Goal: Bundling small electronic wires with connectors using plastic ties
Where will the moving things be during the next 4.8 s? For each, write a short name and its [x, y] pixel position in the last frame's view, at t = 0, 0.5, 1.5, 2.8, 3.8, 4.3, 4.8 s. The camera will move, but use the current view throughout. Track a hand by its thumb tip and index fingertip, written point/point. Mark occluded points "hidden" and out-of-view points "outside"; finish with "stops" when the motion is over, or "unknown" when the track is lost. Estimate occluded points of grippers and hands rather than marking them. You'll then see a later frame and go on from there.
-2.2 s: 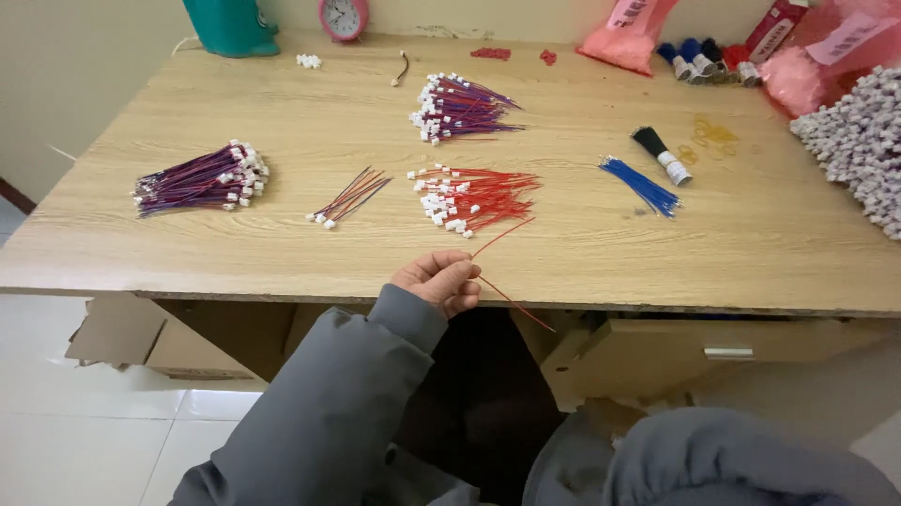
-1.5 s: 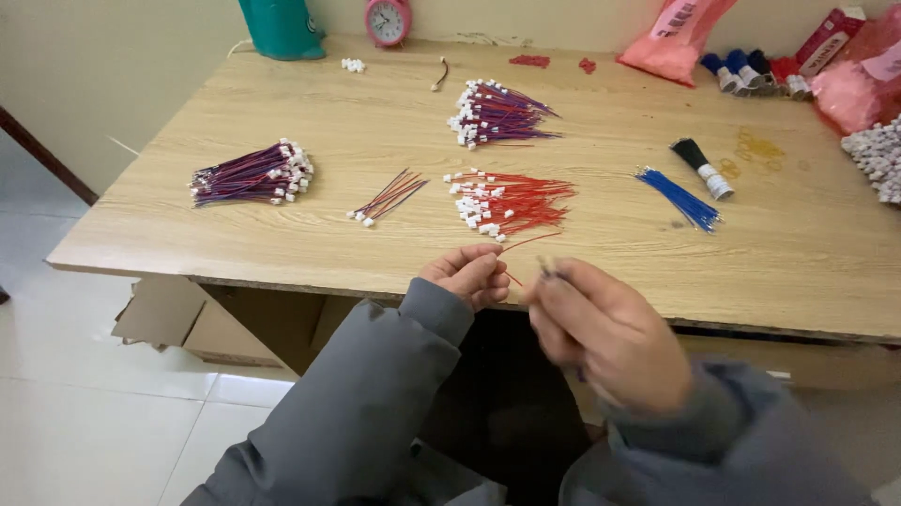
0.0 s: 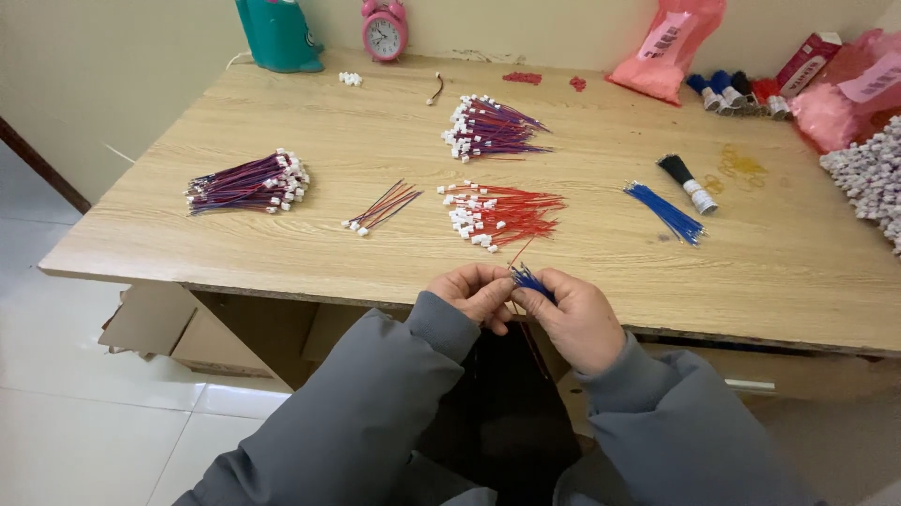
bunch of blue wires: [535, 285] [550, 281] [559, 285] [549, 294] [540, 296] [548, 289] [625, 241]
red wire with white connector: [515, 309] [518, 301] [522, 281] [517, 295] [512, 308] [520, 294] [609, 252]
red wire with white connector: [520, 253] [524, 257] [509, 262] [547, 264] [555, 265] [548, 263] [523, 284]
left hand: [510, 282]/[510, 282] [506, 280]/[511, 279] [490, 287]/[500, 274] [502, 288]/[513, 283] [506, 291]/[513, 286] [504, 288]/[510, 284] [491, 299]/[504, 275]
right hand: [515, 283]/[514, 292] [525, 282]/[524, 283] [531, 285]/[535, 281] [528, 294]/[528, 297] [524, 296]/[527, 298] [531, 289]/[530, 290] [620, 249]/[623, 242]

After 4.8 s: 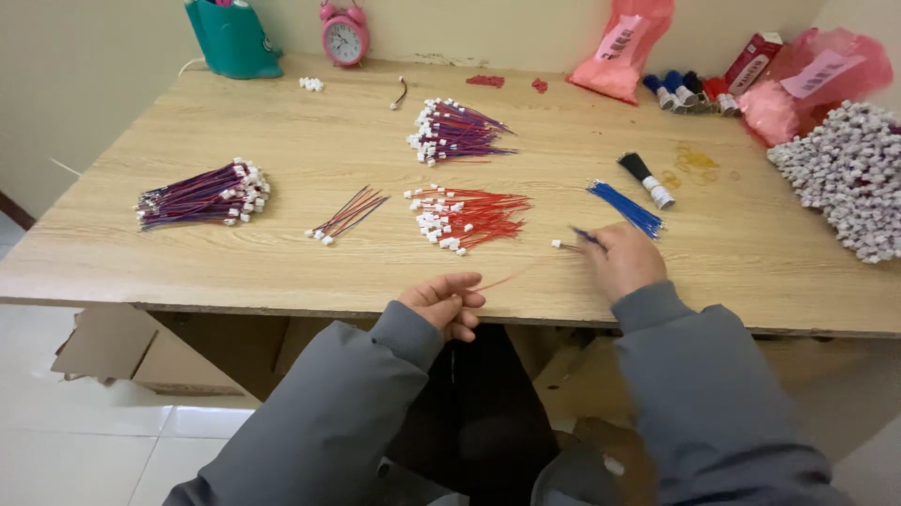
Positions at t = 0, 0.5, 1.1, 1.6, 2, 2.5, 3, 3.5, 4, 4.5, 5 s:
bunch of blue wires: [590, 238] [515, 282] [505, 294] [520, 288] [513, 291] [512, 291] [532, 288] [528, 294] [527, 297] [558, 255] [591, 218]
red wire with white connector: [574, 249] [607, 262] stops
red wire with white connector: [493, 284] [495, 296] [483, 296] [485, 292] [482, 292] [482, 294] [504, 288] [503, 293] [505, 297] [535, 257] [580, 227]
left hand: [462, 301]/[474, 276] [468, 285]/[480, 282] [482, 295]/[481, 295] [468, 282]/[474, 279] [466, 282]/[477, 280] [468, 279]/[479, 282] [489, 270]/[493, 274] [486, 273]/[493, 281] [493, 278]/[498, 287] [467, 248]/[471, 244] [466, 252]/[461, 240]
right hand: [585, 245]/[587, 239] [505, 285]/[502, 287] [493, 295]/[492, 304] [500, 290]/[496, 289] [495, 293]/[495, 292] [496, 294]/[500, 296] [517, 291]/[525, 295] [516, 297]/[523, 302] [519, 302]/[523, 307] [537, 256]/[548, 264] [581, 221]/[591, 233]

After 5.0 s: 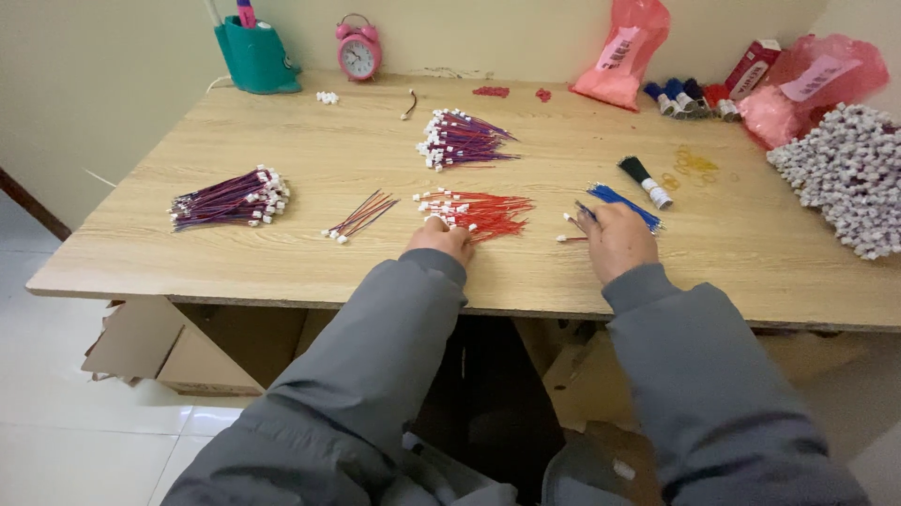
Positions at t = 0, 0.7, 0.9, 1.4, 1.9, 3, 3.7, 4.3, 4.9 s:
bunch of blue wires: [588, 215] [539, 238] [536, 251] [519, 265] [524, 270] [537, 266] [523, 273] stops
red wire with white connector: [577, 224] [595, 232] stops
red wire with white connector: hidden [483, 234] [480, 238] [495, 259] [494, 268] [497, 265] [492, 272] stops
left hand: [471, 251]/[467, 240] [455, 244]/[450, 242] [454, 241]/[453, 234] [488, 266]/[483, 246] [488, 266]/[490, 258] [479, 263]/[482, 251] [481, 256]/[488, 262] stops
right hand: [578, 218]/[588, 230] [534, 245]/[532, 251] [524, 251]/[523, 256] [500, 264]/[500, 267] [499, 268]/[498, 269] [512, 264]/[512, 264] [503, 271]/[506, 273] stops

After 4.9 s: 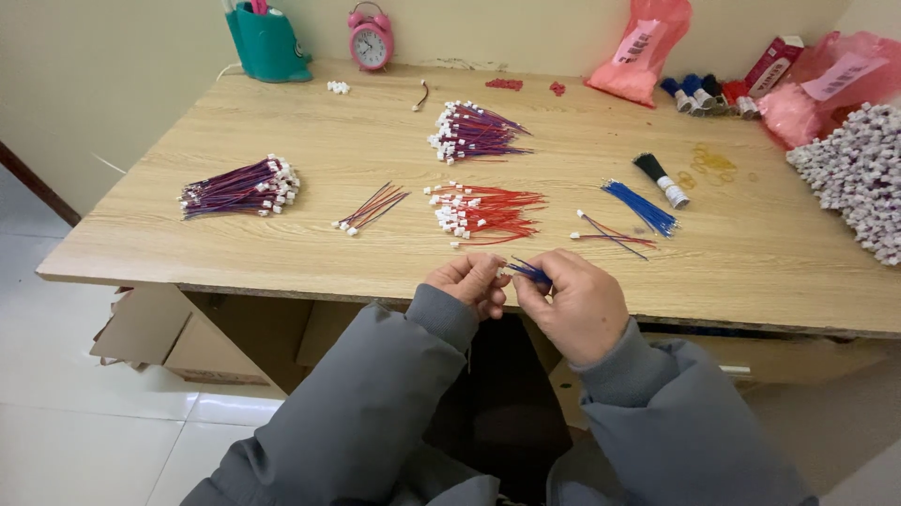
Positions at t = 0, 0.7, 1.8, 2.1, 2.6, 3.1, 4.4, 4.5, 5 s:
bunch of blue wires: [534, 274] [528, 273] [529, 276] [528, 275] [529, 277] [526, 279] [532, 249] [529, 263] [535, 269]
red wire with white connector: [507, 273] [503, 271] [507, 277] [506, 278] [507, 278] [508, 281] [610, 242] stops
red wire with white connector: [490, 243] [490, 243] [490, 243] [490, 243] [490, 243] [490, 243] [491, 238] [495, 240] [539, 241]
left hand: [495, 255]/[501, 265] [493, 255]/[501, 263] [496, 256]/[501, 269] [494, 259]/[500, 270] [493, 259]/[501, 268] [500, 263]/[504, 274] [463, 250]/[465, 244] [479, 256]/[481, 248] [506, 258]/[506, 254]
right hand: [520, 276]/[524, 278] [518, 273]/[520, 276] [520, 281]/[526, 284] [520, 281]/[526, 284] [520, 282]/[526, 285] [517, 285]/[523, 286] [520, 253]/[521, 263] [509, 260]/[513, 270] [513, 264]/[510, 268]

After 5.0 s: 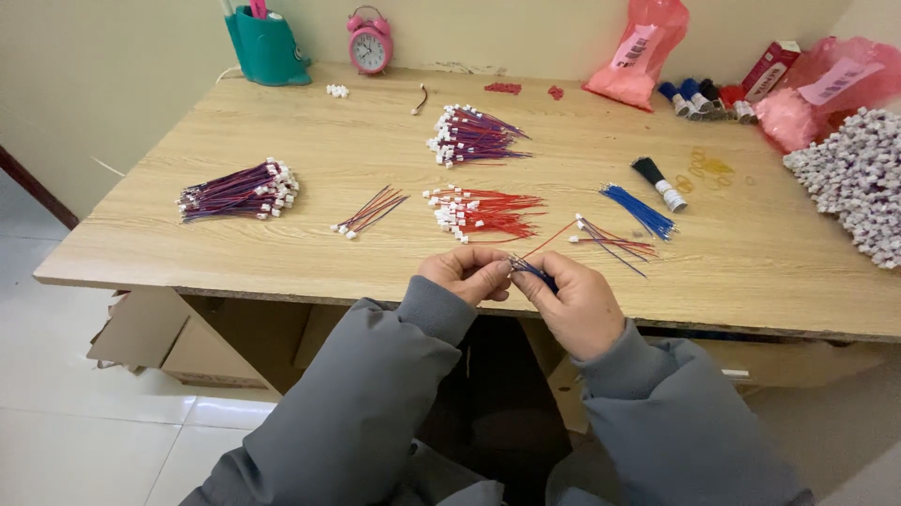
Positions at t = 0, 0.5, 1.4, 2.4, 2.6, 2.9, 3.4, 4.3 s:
bunch of blue wires: [538, 274] [555, 267] [555, 260] [544, 264] [541, 265] [540, 264] [537, 267] [626, 197]
red wire with white connector: [542, 246] [523, 260] [519, 268] [514, 268] [515, 267] [515, 267] [516, 269] [599, 235]
left hand: [509, 263]/[509, 258] [504, 273]/[508, 256] [504, 271]/[507, 256] [501, 268]/[502, 247] [502, 269]/[502, 248] [504, 266]/[504, 247] [507, 272]/[507, 253] [467, 241]/[466, 236]
right hand: [516, 269]/[514, 273] [527, 270]/[527, 263] [533, 257]/[533, 259] [528, 266]/[530, 267] [526, 267]/[528, 269] [528, 267]/[530, 269] [521, 266]/[524, 266] [616, 199]/[620, 208]

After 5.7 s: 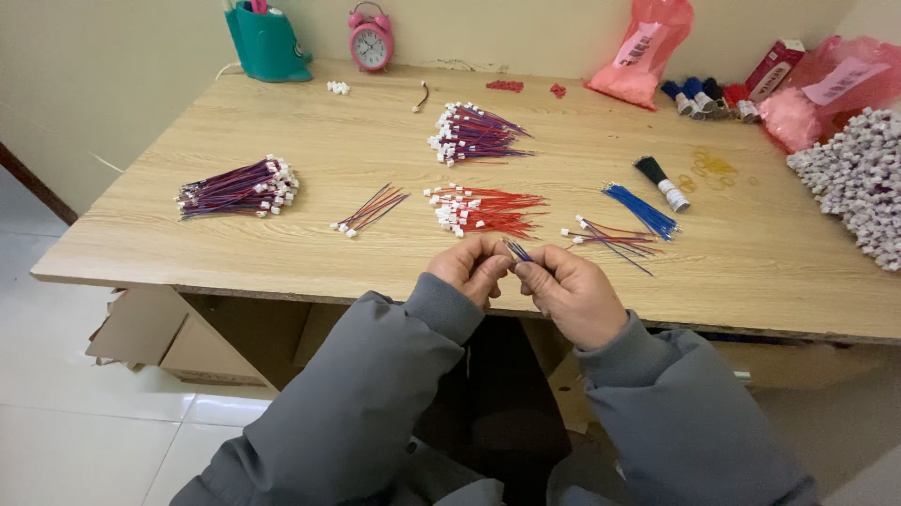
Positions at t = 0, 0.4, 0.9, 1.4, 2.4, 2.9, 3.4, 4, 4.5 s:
bunch of blue wires: [521, 254] [554, 257] [547, 258] [541, 262] [541, 264] [541, 266] [620, 207] [595, 203] [570, 225]
red wire with white connector: [510, 263] [514, 256] [516, 261] [514, 263] [515, 268] [518, 270] [604, 214] hidden hidden
left hand: [505, 257]/[507, 259] [490, 254]/[505, 244] [499, 257]/[504, 246] [500, 264]/[505, 251] [503, 269]/[507, 257] [510, 268]/[514, 258] [451, 238]/[452, 227] [477, 238]/[468, 219] [480, 223]/[475, 216]
right hand: [523, 260]/[517, 272] [529, 259]/[527, 259] [529, 262]/[527, 258] [527, 264]/[531, 266] [529, 268]/[532, 270] [524, 267]/[527, 270] [606, 214]/[617, 216] [580, 209]/[583, 209] [569, 229]/[568, 238]

